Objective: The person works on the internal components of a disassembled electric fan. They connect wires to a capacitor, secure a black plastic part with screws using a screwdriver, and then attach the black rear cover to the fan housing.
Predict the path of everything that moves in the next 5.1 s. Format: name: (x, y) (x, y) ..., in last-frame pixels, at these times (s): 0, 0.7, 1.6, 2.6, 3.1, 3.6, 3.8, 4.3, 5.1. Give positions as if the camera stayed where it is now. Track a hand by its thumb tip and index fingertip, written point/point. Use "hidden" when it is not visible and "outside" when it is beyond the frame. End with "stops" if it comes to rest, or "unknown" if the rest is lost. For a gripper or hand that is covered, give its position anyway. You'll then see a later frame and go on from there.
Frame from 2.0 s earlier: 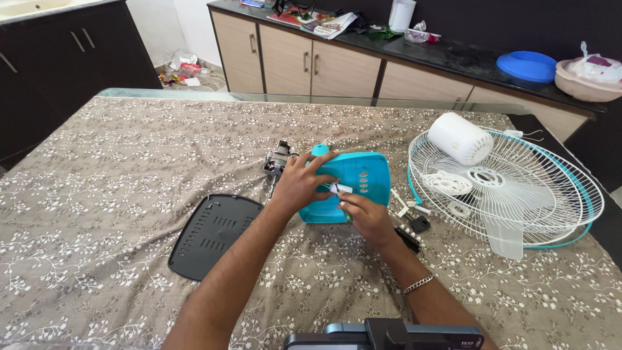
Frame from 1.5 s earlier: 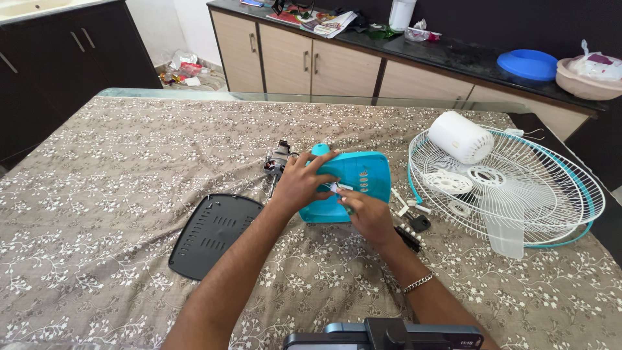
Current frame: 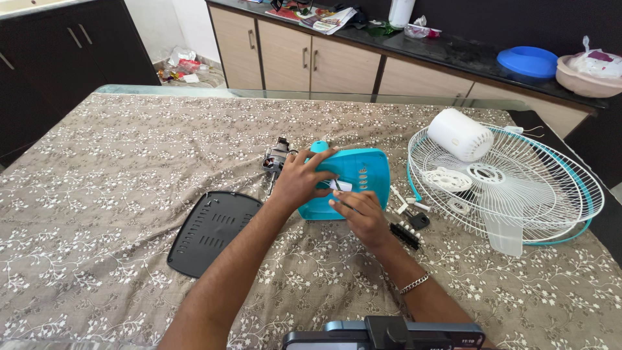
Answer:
right hand: (346, 210)/(332, 201) (336, 207)/(331, 197) (339, 211)/(328, 200) (340, 205)/(336, 193) (348, 207)/(340, 202) (349, 206)/(342, 202) (344, 206)/(344, 203) (337, 208)/(336, 206) (339, 202)/(352, 197)

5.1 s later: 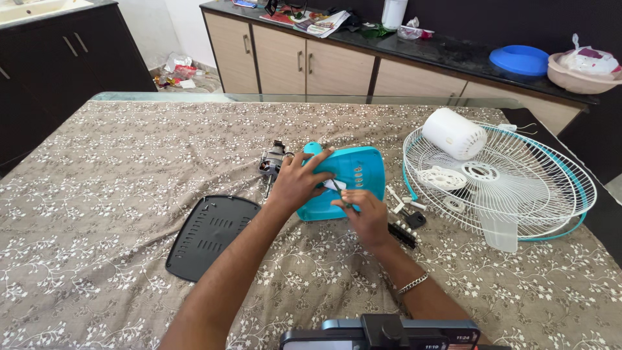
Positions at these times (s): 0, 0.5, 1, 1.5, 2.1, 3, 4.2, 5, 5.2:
green screwdriver: (343, 196) (342, 214) (329, 230) (356, 226) (364, 238) stops
black push-button switch block: (402, 234) (402, 234) (402, 234) (402, 233) (401, 232) (409, 212) (360, 189) (361, 185) (361, 184)
left hand: (320, 192)/(329, 178) (314, 177)/(317, 156) (305, 194)/(294, 178) (305, 198)/(291, 182) stops
right hand: (334, 204)/(347, 199) (331, 222)/(335, 206) (323, 238)/(323, 224) (353, 237)/(348, 222) (391, 238)/(400, 221) (415, 197)/(393, 192) (348, 199)/(364, 177) (348, 195)/(370, 180) (349, 194)/(370, 175)

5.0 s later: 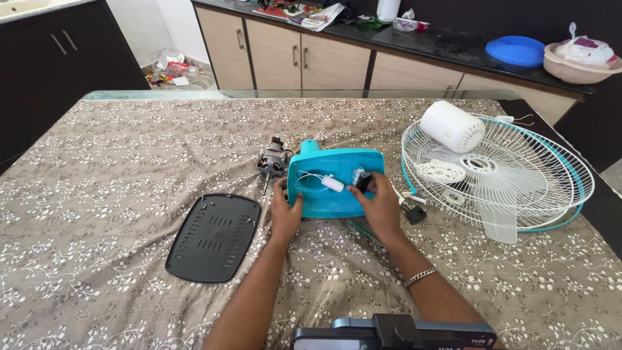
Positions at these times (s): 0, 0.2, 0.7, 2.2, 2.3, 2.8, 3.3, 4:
left hand: (300, 194)/(288, 179) (300, 195)/(288, 179) (300, 194)/(288, 179) (349, 185)/(350, 170) (353, 185)/(356, 167) (356, 186)/(357, 168) (350, 189)/(359, 167) (350, 188)/(360, 168)
right hand: (348, 191)/(370, 176) (350, 190)/(370, 170) (347, 191)/(365, 170) (362, 193)/(379, 174) (362, 194)/(378, 175) (360, 199)/(373, 187) (360, 207)/(365, 196) (358, 206)/(364, 198)

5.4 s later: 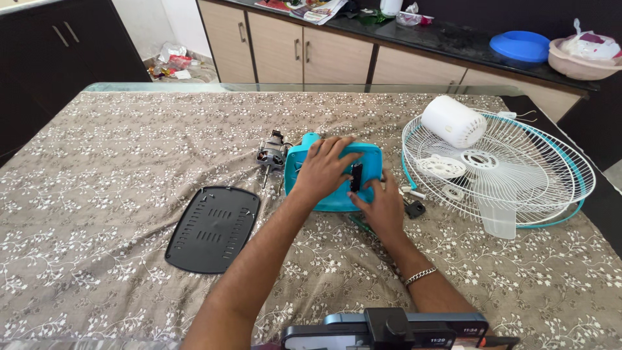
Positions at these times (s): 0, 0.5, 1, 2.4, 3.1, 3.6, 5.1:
green screwdriver: (362, 225) (362, 225) (344, 212) (360, 219) stops
small metal screw: hidden (246, 210) (249, 214) (332, 195) (363, 176) (361, 168) (358, 161)
left hand: (347, 180)/(358, 155) (322, 168)/(317, 153) (246, 218)/(244, 206) (332, 199)/(331, 194) (346, 171)/(348, 154) (354, 169)/(355, 161) (352, 168)/(355, 160)
right hand: (349, 196)/(367, 188) (353, 193)/(367, 188) (332, 208)/(341, 209) (338, 200)/(331, 194) (369, 177)/(366, 173) (368, 170)/(364, 166) (360, 163)/(360, 161)

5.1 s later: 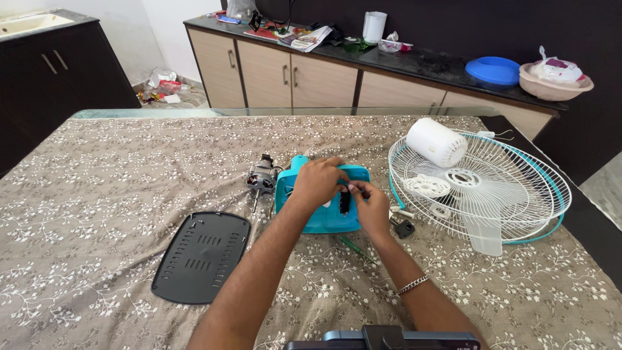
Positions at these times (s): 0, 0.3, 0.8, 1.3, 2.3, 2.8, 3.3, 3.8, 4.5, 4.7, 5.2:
green screwdriver: (355, 248) (355, 248) (355, 248) (355, 248) (362, 227) (374, 208) (376, 210) (379, 209) (379, 208) (378, 208) (371, 208)
right hand: (350, 186)/(350, 184) (349, 186)/(350, 184) (348, 188)/(351, 190) (353, 195)/(361, 211) (351, 231)/(352, 227) (367, 210)/(365, 208) (377, 213)/(375, 203) (382, 211)/(381, 202) (379, 210)/(378, 201) (379, 210)/(378, 200) (366, 215)/(373, 206)

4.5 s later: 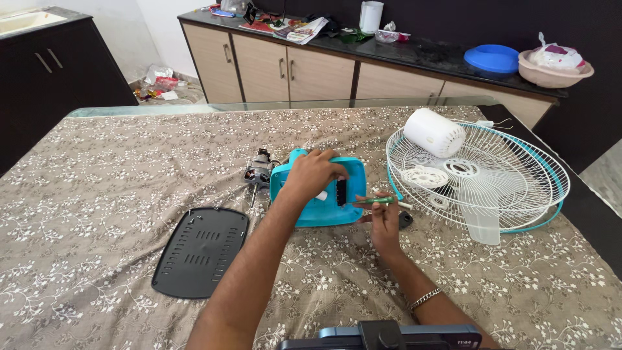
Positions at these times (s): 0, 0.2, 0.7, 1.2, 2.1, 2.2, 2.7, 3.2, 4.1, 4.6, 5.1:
green screwdriver: (374, 200) (374, 200) (368, 202) (374, 202) (365, 194) (365, 195) (364, 198) (364, 199) (359, 188) stops
right hand: (377, 203)/(376, 193) (377, 203)/(376, 193) (364, 208)/(371, 198) (367, 205)/(371, 197) (359, 195)/(362, 188) (359, 195)/(362, 188) (359, 198)/(360, 191) (358, 198)/(360, 192) (357, 193)/(360, 186) (352, 202)/(352, 195) (357, 205)/(353, 195)

